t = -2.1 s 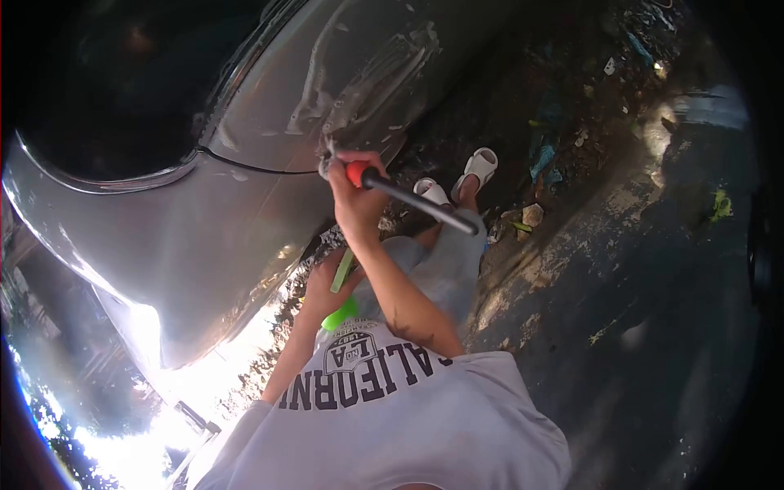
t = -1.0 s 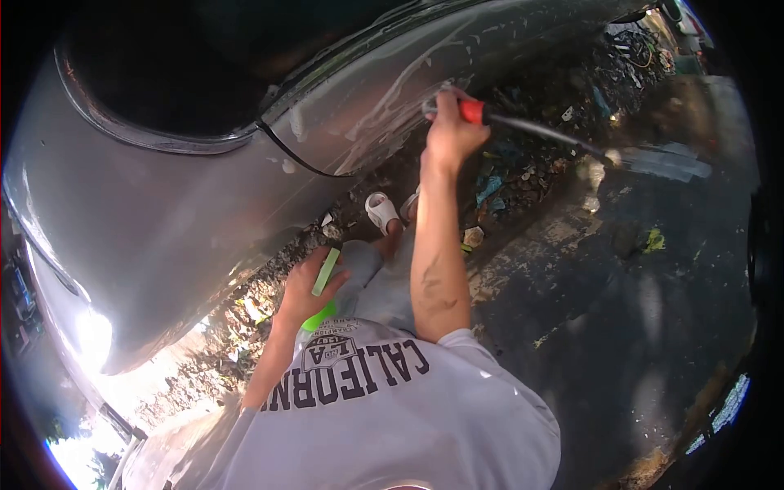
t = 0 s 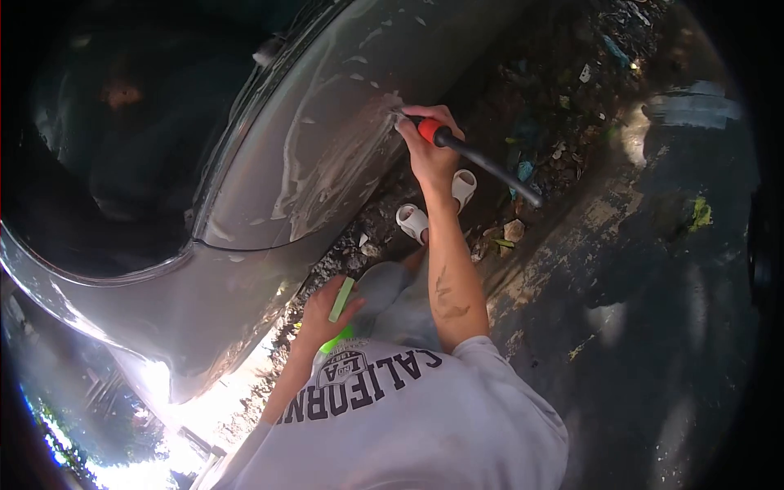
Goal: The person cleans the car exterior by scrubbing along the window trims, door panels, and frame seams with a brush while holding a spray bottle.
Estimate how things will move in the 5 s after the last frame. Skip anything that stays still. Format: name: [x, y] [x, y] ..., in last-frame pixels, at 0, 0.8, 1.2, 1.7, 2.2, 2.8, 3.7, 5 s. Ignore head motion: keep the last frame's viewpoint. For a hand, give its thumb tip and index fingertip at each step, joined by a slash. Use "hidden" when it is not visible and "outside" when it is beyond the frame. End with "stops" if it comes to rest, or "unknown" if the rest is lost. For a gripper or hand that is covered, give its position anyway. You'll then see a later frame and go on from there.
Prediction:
black detailing brush with red collar: [459, 146] [497, 204] [519, 195] [414, 184] [373, 227] [352, 245] [369, 214] [441, 156]
green spray bottle: [337, 325] [392, 229] [393, 227] [400, 310] [390, 314] [397, 316] [395, 320] [407, 316]
left hand: [361, 302]/[352, 290] [394, 192]/[380, 188] [388, 176]/[377, 183] [404, 279]/[391, 268] [399, 302]/[387, 284] [408, 305]/[398, 289] [411, 306]/[400, 289] [420, 299]/[409, 281]
right hand: [405, 121]/[407, 111] [461, 175]/[460, 166] [491, 177]/[486, 166] [345, 172]/[361, 163] [322, 195]/[335, 191] [324, 218]/[322, 214] [329, 187]/[328, 187] [398, 117]/[399, 111]

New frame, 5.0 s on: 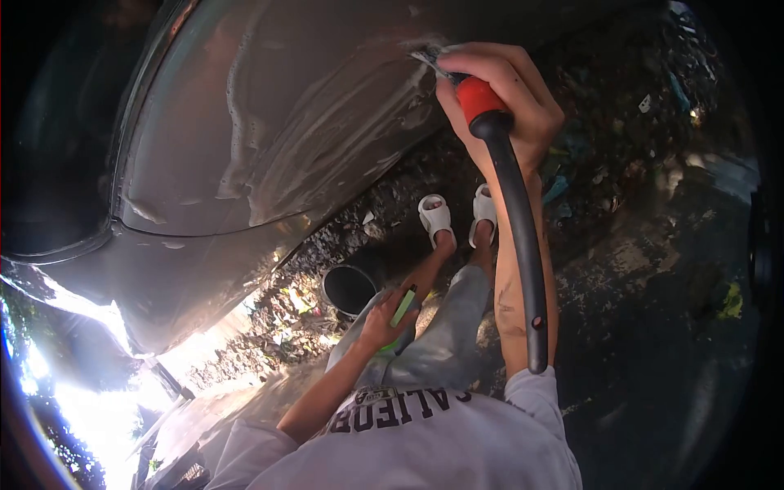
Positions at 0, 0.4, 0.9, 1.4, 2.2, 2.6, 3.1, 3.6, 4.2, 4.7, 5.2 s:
black detailing brush with red collar: [500, 153] [471, 149] [493, 147] [493, 157] [470, 156] [459, 148] [444, 192] [394, 236] [521, 229] [402, 235] [387, 307]
green spray bottle: [396, 328] [404, 326] [409, 325] [413, 327] [406, 327] [399, 325] [393, 329] [389, 337] [383, 318] [322, 319] [281, 347]
left hand: [415, 312]/[407, 288] [425, 310]/[416, 288] [430, 308]/[420, 287] [432, 310]/[423, 290] [425, 313]/[417, 290] [420, 311]/[410, 289] [412, 317]/[406, 295] [414, 315]/[409, 290] [400, 305]/[388, 279] [330, 304]/[316, 280] [294, 336]/[270, 304]
right hand: [445, 75]/[449, 61] [425, 78]/[432, 64] [428, 78]/[439, 65] [433, 115]/[442, 102] [420, 78]/[430, 65] [435, 77]/[424, 66] [328, 132]/[349, 117] [310, 179]/[320, 166] [487, 171]/[465, 131] [360, 181]/[348, 168] [307, 255]/[326, 200]

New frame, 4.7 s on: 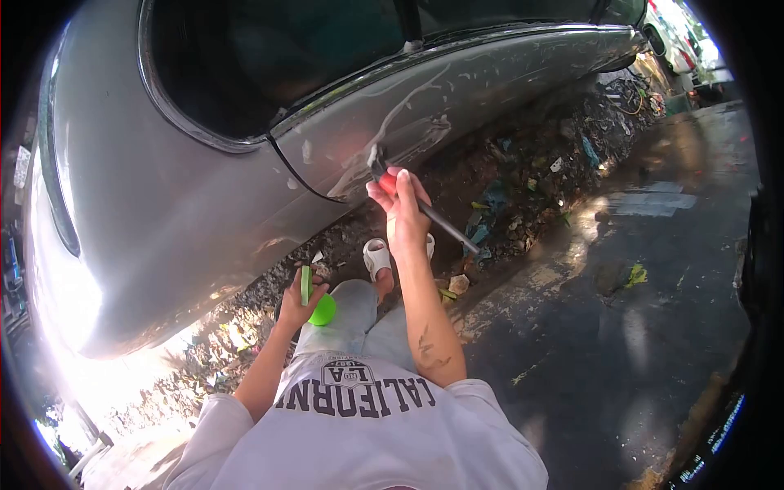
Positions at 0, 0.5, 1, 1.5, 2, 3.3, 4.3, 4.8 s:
black detailing brush with red collar: [416, 203] [430, 212] [249, 203] [272, 180] [189, 126] hidden hidden outside
green spray bottle: [316, 301] [302, 303] [294, 307] [290, 294] [286, 295] [290, 279] [330, 262] [342, 259]
left hand: [326, 286]/[313, 269] [317, 290]/[304, 261] [310, 302]/[298, 272] [311, 289]/[298, 256] [303, 286]/[294, 255] [320, 262]/[301, 234] [370, 233]/[345, 205] [387, 225]/[362, 199]
right hand: [403, 172]/[390, 169] [402, 184]/[404, 169] [220, 168]/[201, 160] [230, 150]/[226, 145] [150, 107]/[143, 98] unknown

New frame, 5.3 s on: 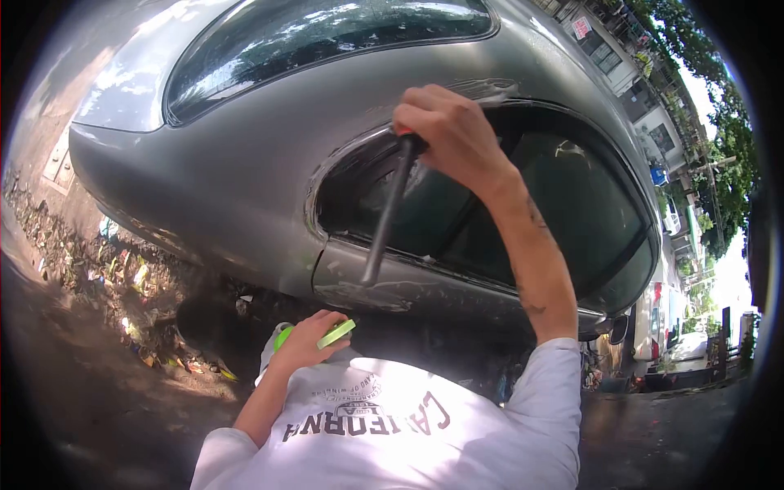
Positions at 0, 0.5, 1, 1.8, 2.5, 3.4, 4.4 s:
black detailing brush with red collar: [404, 167] [420, 138] [319, 267] [277, 249] [317, 277] [302, 272] [307, 279]
green spray bottle: [310, 337] [309, 327] [223, 289] [197, 279] [196, 275] [205, 275] [208, 277]
left hand: [348, 344]/[347, 321] [345, 343]/[350, 320] [246, 297]/[256, 275] [207, 304]/[226, 286] [210, 302]/[229, 286] [217, 301]/[236, 285] [229, 289]/[244, 272]
right hand: [416, 136]/[409, 129] [448, 121]/[437, 103] [306, 225]/[321, 212] [283, 209]/[287, 208] [314, 246]/[316, 246] [298, 234]/[306, 227] [314, 243]/[315, 242]

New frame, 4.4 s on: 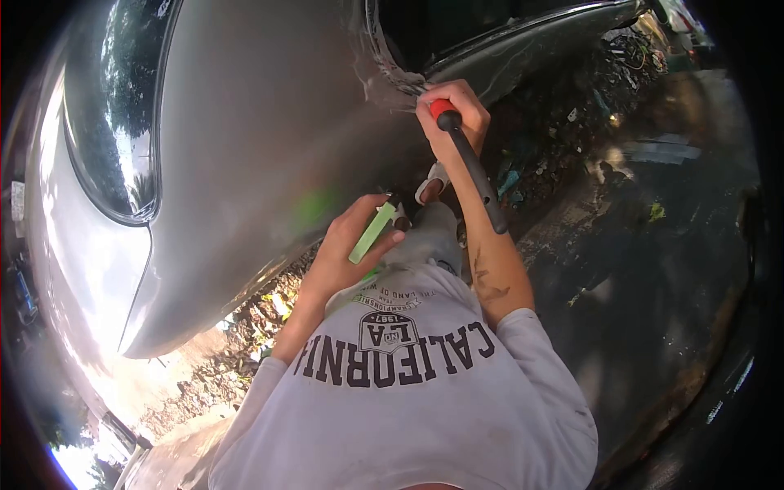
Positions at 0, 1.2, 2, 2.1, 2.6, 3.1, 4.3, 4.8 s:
black detailing brush with red collar: [457, 136] [462, 144] [453, 133] [419, 139] [526, 125] [471, 145] [490, 135] [468, 146]
green spray bottle: [368, 249] [389, 205] [373, 254] [375, 248] [381, 239] [371, 238] stops
left hand: [398, 233]/[390, 200] [401, 144]/[391, 154] [399, 210]/[394, 208] [405, 205]/[400, 203] [411, 197]/[404, 194] [398, 202]/[389, 194] [409, 195]/[400, 189] [399, 195]/[388, 187]
right hand: [418, 98]/[425, 95] [412, 111]/[419, 89] [418, 101]/[422, 93] [382, 102]/[382, 97] [486, 87]/[494, 81] [434, 107]/[441, 100] [417, 110]/[431, 102] [431, 110]/[436, 95]

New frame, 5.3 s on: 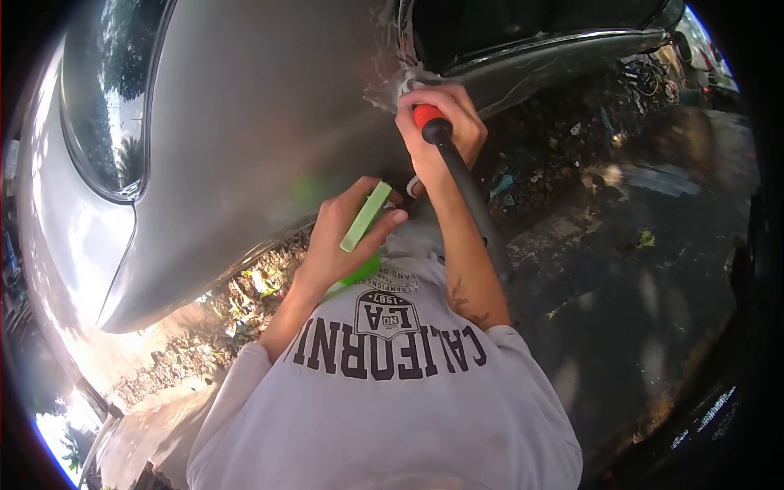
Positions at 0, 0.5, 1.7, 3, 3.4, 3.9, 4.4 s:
black detailing brush with red collar: [446, 148] [457, 143] [558, 159] [448, 148] [436, 120] [469, 139] [452, 137]
green spray bottle: [360, 244] [366, 241] [400, 207] [338, 248] [338, 250] [341, 250] [351, 261]
left hand: [403, 214]/[393, 200] [412, 214]/[399, 201] [428, 156]/[416, 154] [369, 201]/[363, 195] [372, 214]/[367, 204] [378, 211]/[372, 203] [383, 227]/[378, 220]
right hand: [409, 106]/[414, 97] [410, 105]/[413, 99] [510, 113]/[521, 106] [409, 98]/[419, 95] [388, 55]/[396, 50] [416, 97]/[427, 98] [424, 97]/[432, 98]

